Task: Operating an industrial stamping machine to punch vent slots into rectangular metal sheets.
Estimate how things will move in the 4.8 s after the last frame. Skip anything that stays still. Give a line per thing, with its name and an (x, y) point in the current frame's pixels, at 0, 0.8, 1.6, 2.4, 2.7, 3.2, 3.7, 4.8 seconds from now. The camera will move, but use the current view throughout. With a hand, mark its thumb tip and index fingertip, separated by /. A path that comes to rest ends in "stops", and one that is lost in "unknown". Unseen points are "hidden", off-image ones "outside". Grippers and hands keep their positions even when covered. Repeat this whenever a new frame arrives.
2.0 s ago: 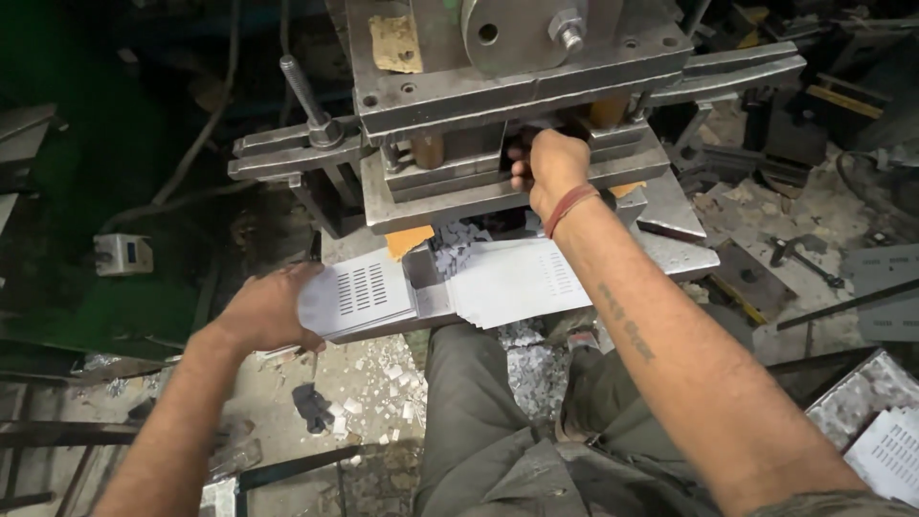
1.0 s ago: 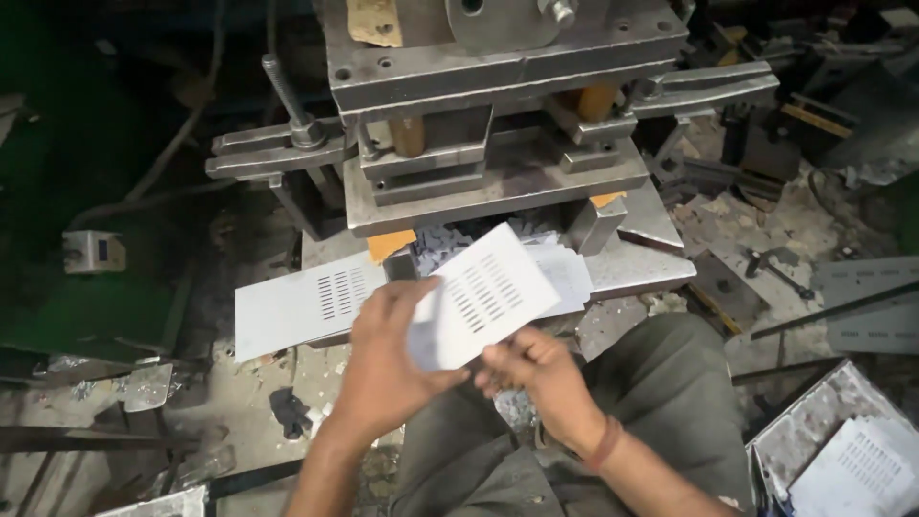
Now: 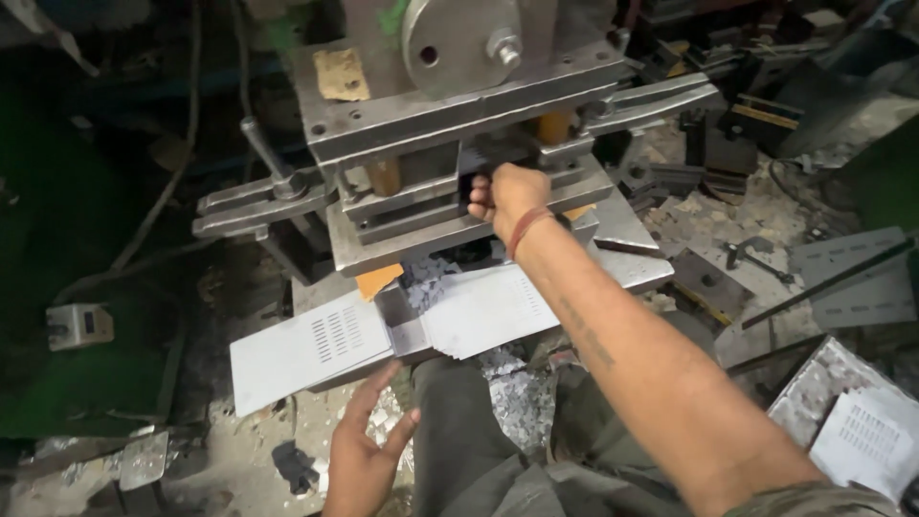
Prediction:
slotted metal sheet: (491, 155) (495, 161) (497, 310) (497, 310) (497, 310) (497, 310) (497, 310) hidden
slotted metal sheet: (310, 350) (310, 350) (302, 363) (488, 174) (488, 159) (486, 163) (485, 161) (485, 323)
slotted metal sheet: hidden hidden (312, 348) (312, 348) (312, 348) (312, 348) (301, 344) (462, 322)
left hand: (417, 422)/(398, 370) (322, 389)/(313, 299) (301, 450)/(268, 361) (449, 406)/(399, 340) (437, 415)/(392, 354) (347, 395)/(332, 328) (297, 396)/(290, 316) (468, 412)/(401, 306)
right hand: (499, 181)/(482, 176) (496, 180)/(480, 179) (534, 330)/(532, 353) (514, 192)/(503, 195) (500, 177)/(485, 175) (497, 181)/(485, 185) (504, 173)/(487, 178) (505, 349)/(492, 350)

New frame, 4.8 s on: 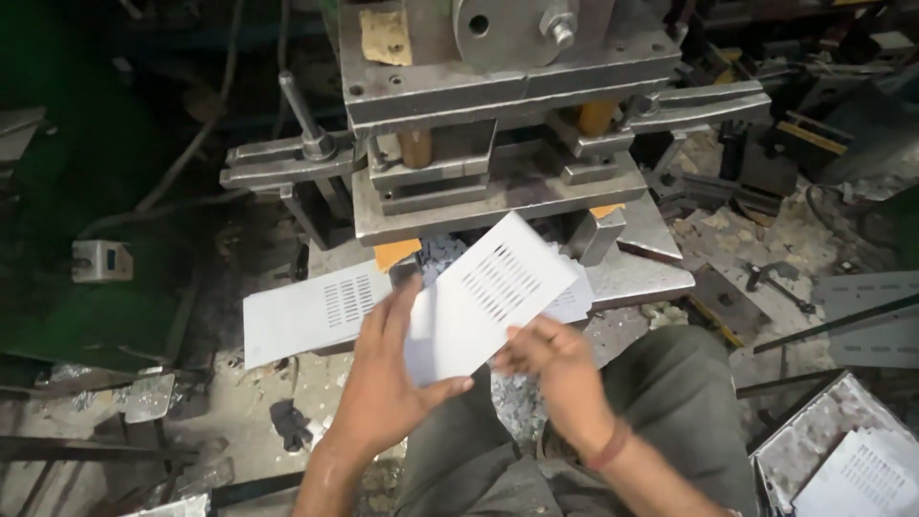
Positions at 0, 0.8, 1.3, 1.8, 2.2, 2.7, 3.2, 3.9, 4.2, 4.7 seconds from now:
slotted metal sheet: (485, 299) (534, 135) (527, 141) (530, 148) (525, 251) (511, 295) stops
slotted metal sheet: (316, 313) (316, 313) (316, 313) (316, 308) (284, 354) (506, 293) (536, 144) stops
left hand: (468, 392)/(416, 278) (436, 408)/(397, 331) (339, 363)/(320, 261) (284, 367)/(281, 267) (291, 442)/(225, 339) (498, 386)/(442, 264) (459, 387)/(404, 303) (441, 404)/(405, 334) (346, 342)/(333, 286) (298, 358)/(296, 272)
right hand: (514, 336)/(501, 335) (535, 159)/(523, 155) (532, 166)/(510, 164) (541, 164)/(520, 166) (565, 288)/(551, 286) (523, 334)/(511, 333) (540, 170)/(531, 164) (525, 165)/(512, 161) (526, 162)/(510, 160) (540, 159)/(518, 159)

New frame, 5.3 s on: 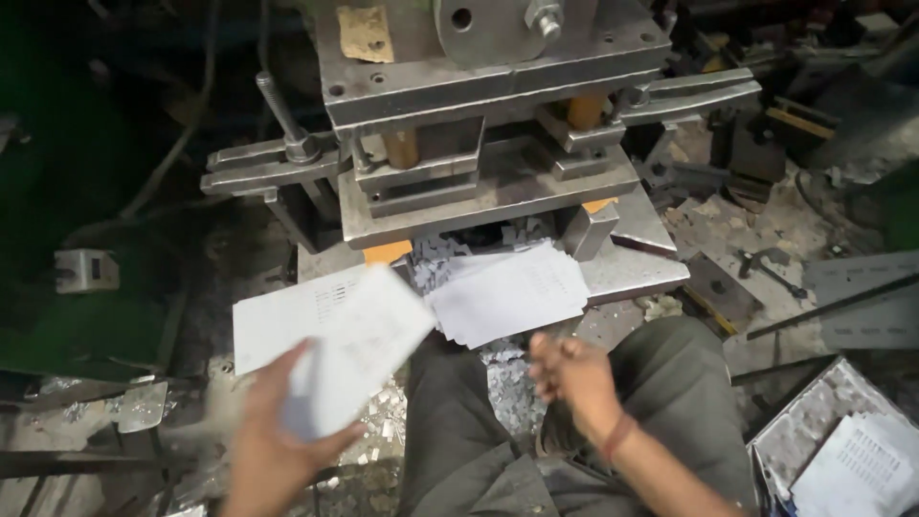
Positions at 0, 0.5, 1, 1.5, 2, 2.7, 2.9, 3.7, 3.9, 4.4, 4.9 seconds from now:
slotted metal sheet: (353, 352) (512, 206) (528, 132) (522, 128) (515, 135) (519, 273) (501, 298) stops
slotted metal sheet: (290, 316) (290, 316) (290, 316) (290, 316) (290, 316) (290, 316) (290, 316) (290, 316) (320, 308) (312, 305) (399, 337)
left hand: (361, 438)/(312, 343) (439, 356)/(358, 279) (441, 404)/(391, 337) (442, 416)/(398, 347) (316, 368)/(294, 273) (333, 353)/(300, 270) (340, 349)/(315, 275) (328, 354)/(313, 258) (333, 350)/(325, 258) (320, 351)/(300, 245) (413, 363)/(311, 266)
right hand: (537, 338)/(535, 355) (552, 214)/(539, 217) (523, 151)/(511, 139) (523, 157)/(507, 150) (518, 155)/(502, 151) (561, 287)/(551, 304) (543, 317)/(538, 348) (479, 402)/(476, 412) (477, 408)/(474, 417) (463, 416)/(459, 424) (441, 378)/(442, 386)

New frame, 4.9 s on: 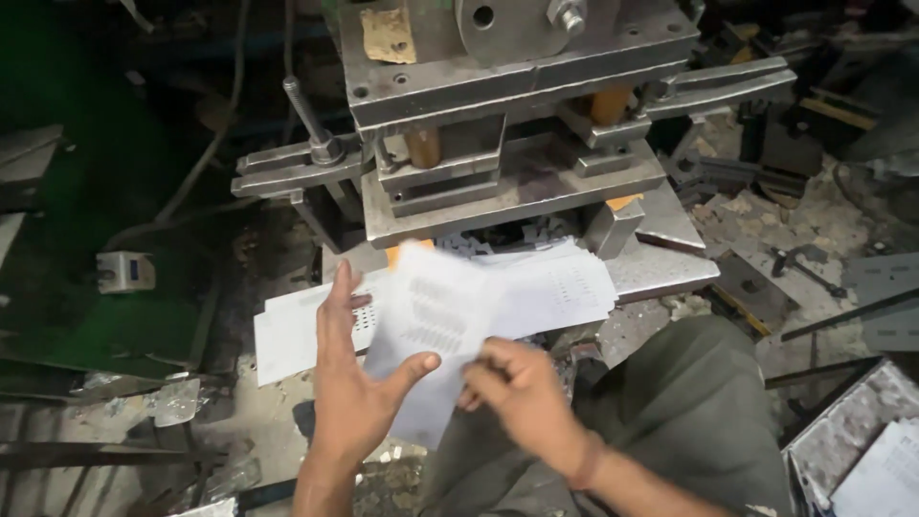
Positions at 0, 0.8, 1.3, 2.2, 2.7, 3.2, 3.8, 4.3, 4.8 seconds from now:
slotted metal sheet: (434, 333) (528, 134) (534, 128) (536, 128) (526, 139) (506, 193) (521, 294) stops
slotted metal sheet: (299, 327) (299, 327) (299, 327) (299, 327) (324, 326) (301, 348) (494, 276) (522, 175) (534, 131)
left hand: (440, 362)/(342, 267) (451, 405)/(399, 329) (445, 424)/(399, 352) (438, 425)/(392, 356) (250, 361)/(237, 373) (236, 403)/(234, 404) (417, 338)/(408, 317) (442, 223)/(443, 217) (471, 360)/(472, 334)
right hand: (467, 377)/(469, 384) (539, 164)/(526, 148) (541, 153)/(526, 141) (534, 157)/(518, 151) (535, 158)/(519, 151) (549, 204)/(535, 201) (530, 345)/(517, 339) (555, 202)/(541, 198) (537, 159)/(526, 150)

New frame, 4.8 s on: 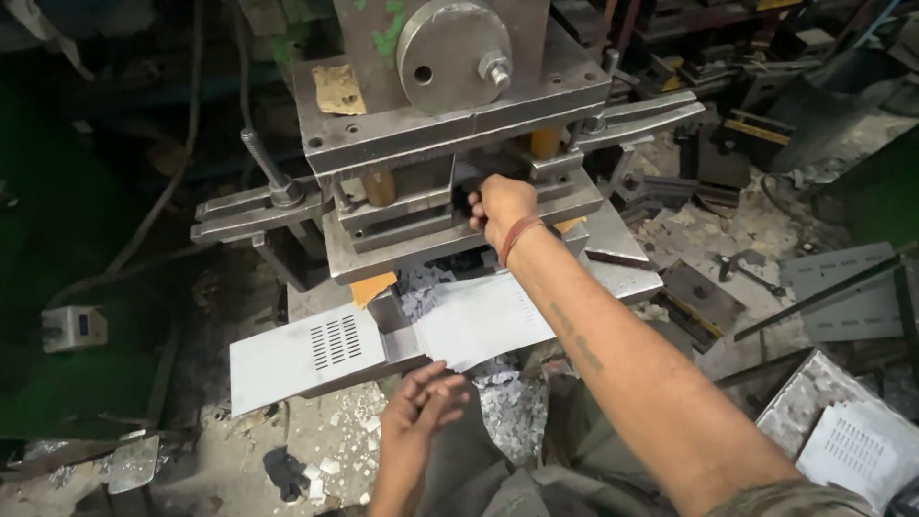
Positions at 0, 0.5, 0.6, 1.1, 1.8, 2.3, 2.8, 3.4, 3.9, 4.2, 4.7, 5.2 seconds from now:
slotted metal sheet: (482, 169) (484, 172) (488, 173) (488, 176) (485, 321) (485, 321) (485, 321) (485, 321) (485, 321) hidden hidden hidden
slotted metal sheet: (306, 358) (306, 358) (306, 358) (309, 352) (457, 337) (481, 182) (489, 169) (487, 170) (487, 174) (500, 291) (479, 324) (479, 324)
slotted metal sheet: hidden hidden hidden hidden (305, 359) (305, 359) (305, 359) (318, 349) (306, 350) (280, 375) (477, 296) (485, 244)
left hand: (442, 391)/(442, 366) (393, 389)/(393, 386) (326, 353)/(324, 353) (301, 414)/(287, 326) (479, 413)/(409, 316) (453, 397)/(376, 326) (438, 418)/(384, 350) (286, 411)/(279, 320) (269, 414)/(268, 319) (282, 459)/(237, 369) (475, 372)/(398, 284) (431, 399)/(374, 334)
right hand: (491, 193)/(479, 186) (486, 198)/(473, 194) (494, 194)/(478, 197) (498, 181)/(480, 195) (480, 385)/(474, 387) (499, 201)/(490, 199) (493, 196)/(480, 190) (488, 192)/(471, 189) (491, 188)/(476, 189) (541, 315)/(533, 324) (513, 321)/(503, 321) (532, 254)/(517, 257)

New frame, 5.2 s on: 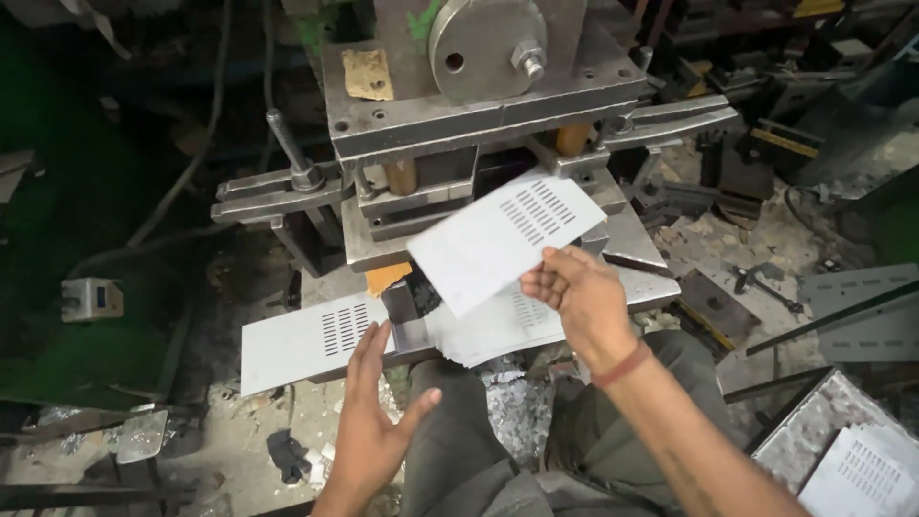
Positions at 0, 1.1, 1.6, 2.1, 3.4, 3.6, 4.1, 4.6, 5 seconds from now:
slotted metal sheet: (505, 241) (507, 163) (503, 173) (486, 208) (492, 319) stops
slotted metal sheet: (313, 342) (313, 342) (327, 337) (292, 344) (504, 171) (502, 157) (503, 164) (497, 169) (481, 187)
left hand: (439, 394)/(386, 324) (414, 422)/(374, 350) (303, 397)/(302, 306) (268, 417)/(244, 317) (436, 429)/(381, 355) (427, 435)/(375, 365) (363, 404)/(351, 343) (298, 394)/(291, 316) (296, 385)/(285, 301)
right hand: (551, 255)/(535, 257) (506, 185)/(490, 183) (510, 190)/(492, 188) (521, 212)/(505, 215) (520, 197)/(517, 187) (515, 186)/(499, 177) (510, 191)/(494, 182) (511, 183)/(495, 187) (509, 193)/(501, 206)

